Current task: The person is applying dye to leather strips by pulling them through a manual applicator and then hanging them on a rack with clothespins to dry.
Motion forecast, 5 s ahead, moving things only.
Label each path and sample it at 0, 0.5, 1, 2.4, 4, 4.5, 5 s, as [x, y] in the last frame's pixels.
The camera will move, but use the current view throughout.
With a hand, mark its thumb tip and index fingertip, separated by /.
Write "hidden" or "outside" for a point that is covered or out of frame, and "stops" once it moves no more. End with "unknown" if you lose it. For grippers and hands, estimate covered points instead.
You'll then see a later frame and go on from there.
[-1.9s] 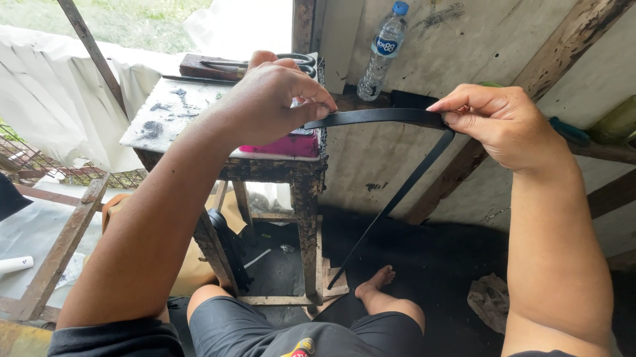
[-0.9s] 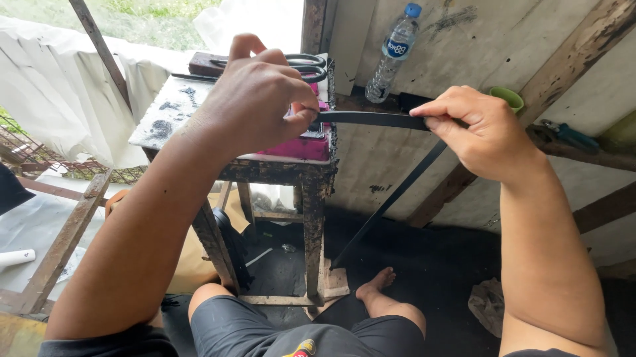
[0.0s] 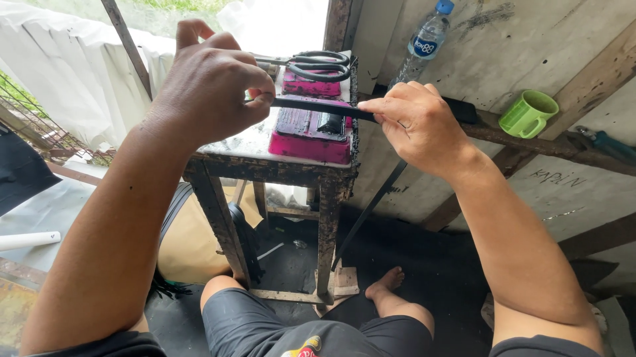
black leather strip: [396, 174] [387, 175] [437, 175] [489, 178] [473, 149] [467, 150] [454, 149]
left hand: [269, 93]/[266, 104] [254, 98]/[253, 109] [324, 104]/[321, 111] [334, 88]/[342, 87] unknown
right hand: [383, 115]/[361, 109] [369, 114]/[347, 110] [429, 119]/[409, 118] [491, 139]/[474, 134] [499, 112]/[507, 99] [490, 118]/[497, 103] [466, 124]/[472, 108]

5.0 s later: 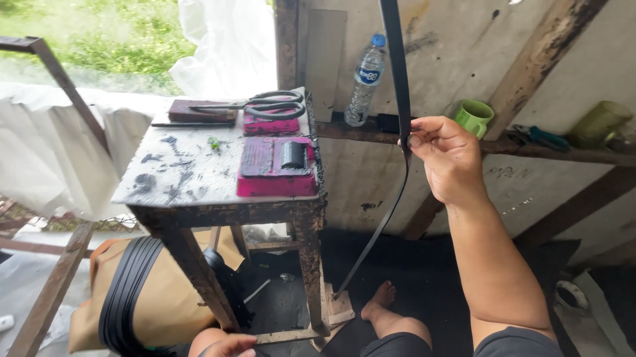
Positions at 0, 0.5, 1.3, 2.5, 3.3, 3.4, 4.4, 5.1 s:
black leather strip: [406, 164] [393, 169] [386, 182] [363, 180] [372, 181] [372, 183] [395, 189] [459, 181]
left hand: [251, 355]/[255, 338] [224, 223]/[218, 204] [243, 90]/[265, 94] [235, 62]/[253, 77] [140, 95]/[158, 119] [134, 91]/[148, 128] [248, 148]/[236, 154] [309, 140]/[314, 148]
right hand: [412, 140]/[414, 125] [388, 144]/[382, 132] [364, 139]/[355, 134] [358, 160]/[354, 145] [347, 145]/[337, 136] [345, 144]/[334, 136] [377, 149]/[363, 147] [450, 141]/[437, 141]

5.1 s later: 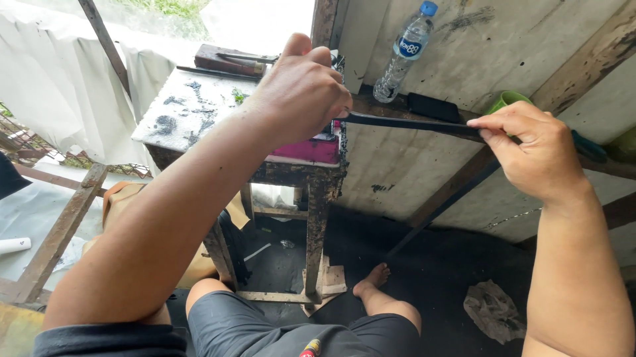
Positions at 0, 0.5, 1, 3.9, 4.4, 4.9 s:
black leather strip: [487, 171] [504, 182] [463, 220] outside outside hidden
left hand: [335, 104]/[339, 114] [374, 102]/[364, 112] [351, 106]/[355, 121] unknown
right hand: [485, 127]/[471, 125] [511, 142]/[499, 131] [475, 173]/[468, 161] outside outside unknown

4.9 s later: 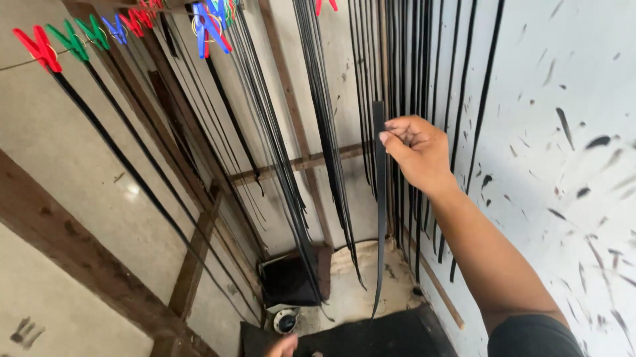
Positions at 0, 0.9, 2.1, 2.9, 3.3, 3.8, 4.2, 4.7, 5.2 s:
black leather strip: [382, 213] [388, 118] [394, 113] [369, 116] [361, 125] [359, 129] [359, 129] hidden hidden
red clothespin: [326, 5] [326, 5] outside outside outside hidden hidden hidden hidden
left hand: [306, 338]/[302, 314] [338, 3]/outside outside [294, 7]/outside [303, 83]/[332, 43] [344, 169]/[365, 149] [343, 223]/[346, 214] outside outside
right hand: [384, 133]/[385, 126] [374, 40]/[373, 30] [364, 14]/[352, 1] [348, 27]/[339, 4] [339, 30]/[332, 5] [339, 38]/[336, 14] [380, 98]/[380, 87] [325, 286]/[315, 285] outside

